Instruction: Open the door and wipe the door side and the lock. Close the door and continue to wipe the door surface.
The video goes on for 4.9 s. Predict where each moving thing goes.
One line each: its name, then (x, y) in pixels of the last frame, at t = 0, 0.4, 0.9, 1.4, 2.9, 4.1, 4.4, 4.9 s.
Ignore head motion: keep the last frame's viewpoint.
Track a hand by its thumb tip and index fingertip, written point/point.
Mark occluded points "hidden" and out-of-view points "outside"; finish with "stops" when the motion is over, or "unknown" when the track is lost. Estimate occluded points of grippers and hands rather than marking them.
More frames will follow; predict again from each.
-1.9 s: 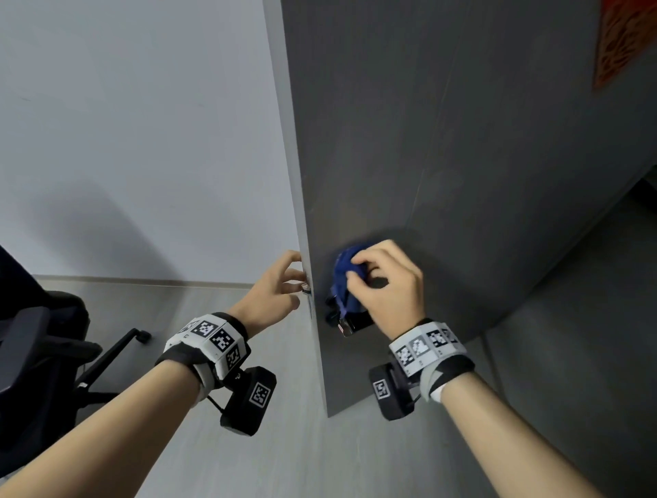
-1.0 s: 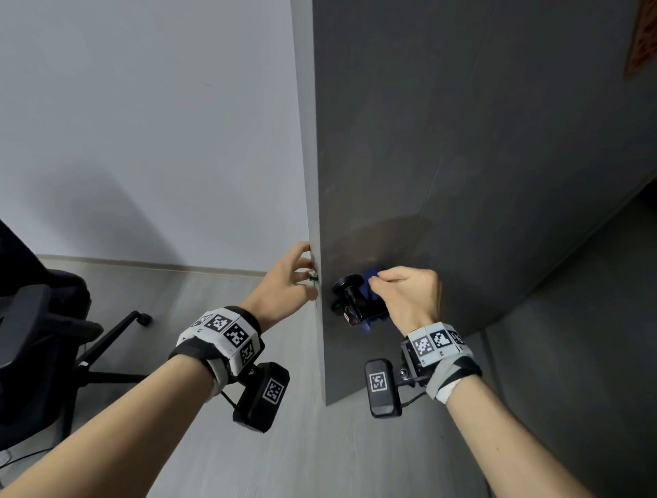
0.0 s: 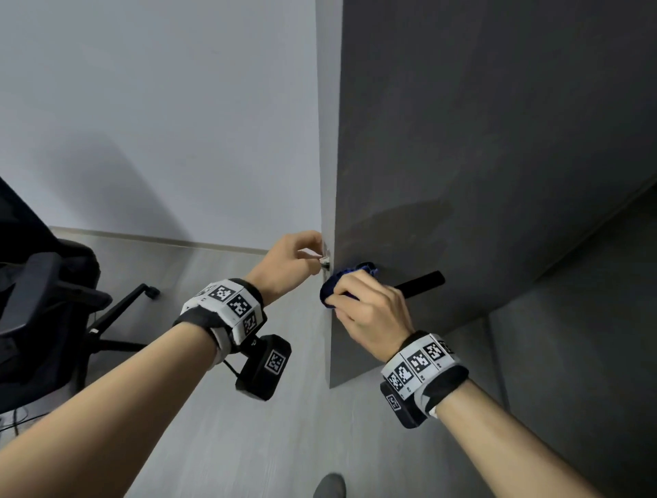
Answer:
blue rag: (344, 281) (448, 250) (385, 277) (451, 323) outside outside outside outside
gray door with black handle: (472, 164) (486, 164) (480, 173) (508, 175) outside outside outside outside
left hand: (313, 271)/(328, 262) (325, 275)/(342, 266) (328, 285)/(343, 274) (336, 325)/(360, 314) outside outside outside outside
right hand: (347, 297)/(337, 303) (461, 250)/(461, 243) (386, 287)/(383, 281) (476, 311)/(475, 300) outside outside outside outside

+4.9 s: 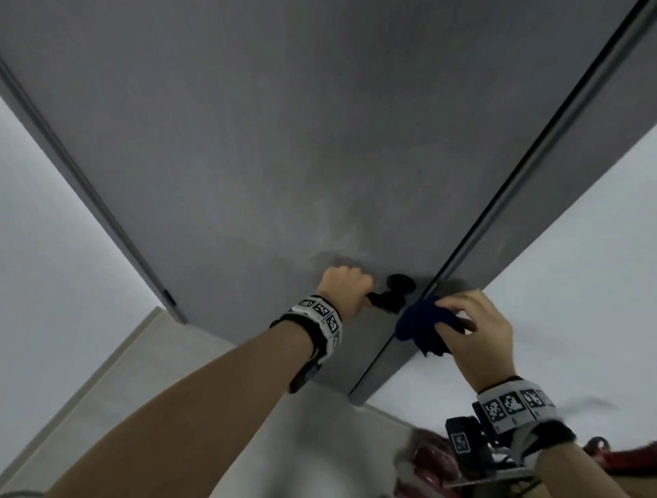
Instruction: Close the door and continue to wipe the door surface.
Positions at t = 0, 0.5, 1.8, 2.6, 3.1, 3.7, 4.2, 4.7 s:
blue rag: (425, 324) (406, 309) (351, 273) (308, 267) (360, 298) (377, 319) (331, 324) (345, 270)
gray door with black handle: (308, 164) (281, 173) stops
left hand: (368, 296)/(360, 289) (327, 277)/(335, 265) (285, 265)/(278, 232) (281, 263)/(268, 226) (280, 263)/(269, 226) (286, 284)/(274, 248) (272, 274)/(267, 240) (273, 238)/(273, 200)
right hand: (440, 327)/(437, 311) (422, 310)/(423, 296) (317, 285)/(342, 266) (293, 293)/(300, 270) (354, 307)/(370, 289) (354, 329)/(374, 314) (324, 320)/(337, 312) (310, 275)/(362, 248)

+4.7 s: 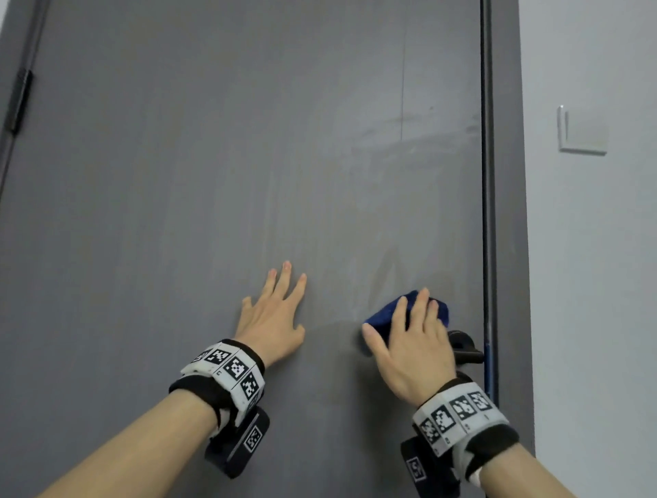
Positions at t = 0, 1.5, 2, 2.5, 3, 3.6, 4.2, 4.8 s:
blue rag: (403, 314) (312, 338) (454, 326) (495, 372) (507, 382) (503, 278) (472, 192) (453, 212)
left hand: (299, 325)/(302, 273) (256, 314)/(277, 270) (308, 313)/(303, 276) (415, 352)/(423, 347) (417, 347)/(416, 355) (407, 280)/(417, 297) (398, 170)/(401, 185) (296, 222)/(310, 171)
right hand: (371, 322)/(406, 298) (305, 356)/(307, 319) (467, 319)/(455, 302) (480, 396)/(492, 395) (495, 385)/(499, 390) (495, 290)/(489, 279) (470, 191)/(466, 183) (443, 214)/(456, 207)

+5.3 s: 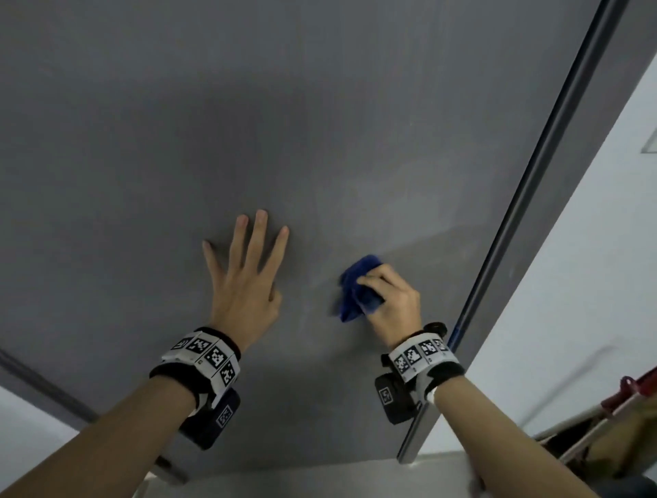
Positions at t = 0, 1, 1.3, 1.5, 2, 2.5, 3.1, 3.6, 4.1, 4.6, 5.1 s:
blue rag: (359, 287) (500, 188) (345, 285) (439, 189) (302, 276) (323, 268) (282, 264) (452, 212) (435, 314) (511, 267) (493, 324)
left hand: (266, 292)/(280, 231) (239, 231)/(239, 154) (239, 235)/(240, 158) (225, 223)/(223, 142) (221, 221)/(220, 141) (231, 220)/(226, 141) (214, 229)/(228, 152) (318, 233)/(339, 160) (386, 247)/(414, 185) (442, 314)/(452, 298) (432, 308)/(447, 279)
right hand: (359, 295)/(358, 283) (494, 196)/(503, 184) (346, 307)/(342, 292) (438, 198)/(441, 184) (307, 281)/(299, 269) (338, 271)/(325, 261) (284, 275)/(274, 260) (469, 219)/(464, 203) (447, 322)/(436, 316) (523, 265)/(516, 258) (504, 327)/(496, 318)

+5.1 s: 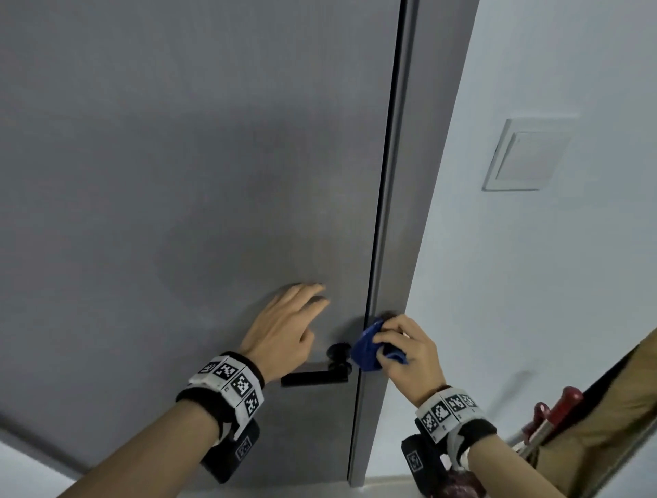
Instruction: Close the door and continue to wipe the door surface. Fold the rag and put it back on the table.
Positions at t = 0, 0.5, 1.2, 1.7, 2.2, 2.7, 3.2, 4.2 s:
blue rag: (374, 347) (345, 305) outside hidden hidden hidden hidden hidden
left hand: (304, 330)/(325, 303) (242, 290)/(270, 255) outside outside unknown
right hand: (385, 350)/(375, 342) (359, 302)/(342, 292) outside unknown

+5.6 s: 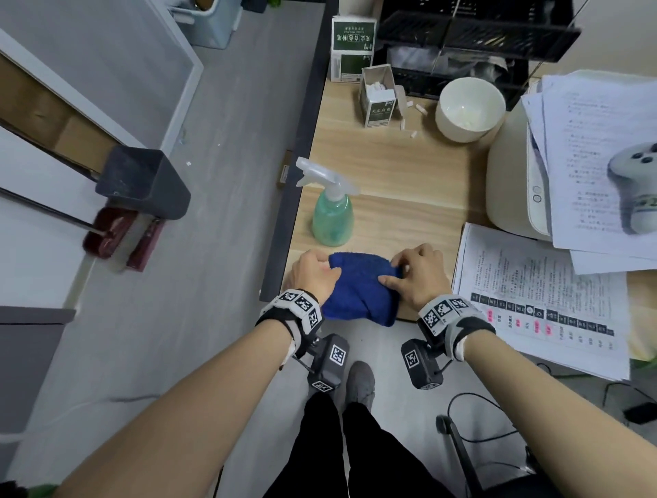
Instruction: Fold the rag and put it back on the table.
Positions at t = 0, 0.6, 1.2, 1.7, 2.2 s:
blue rag: (360, 286) (378, 230) (372, 272) (359, 265) (335, 269)
left hand: (338, 268)/(334, 262) (339, 241)/(338, 236) (337, 277)/(336, 276) (321, 275)/(320, 269) (310, 311)/(328, 285)
right hand: (382, 279)/(392, 267) (405, 242)/(412, 235) (401, 270)/(392, 256) (370, 289)/(365, 275) (314, 219)/(327, 188)

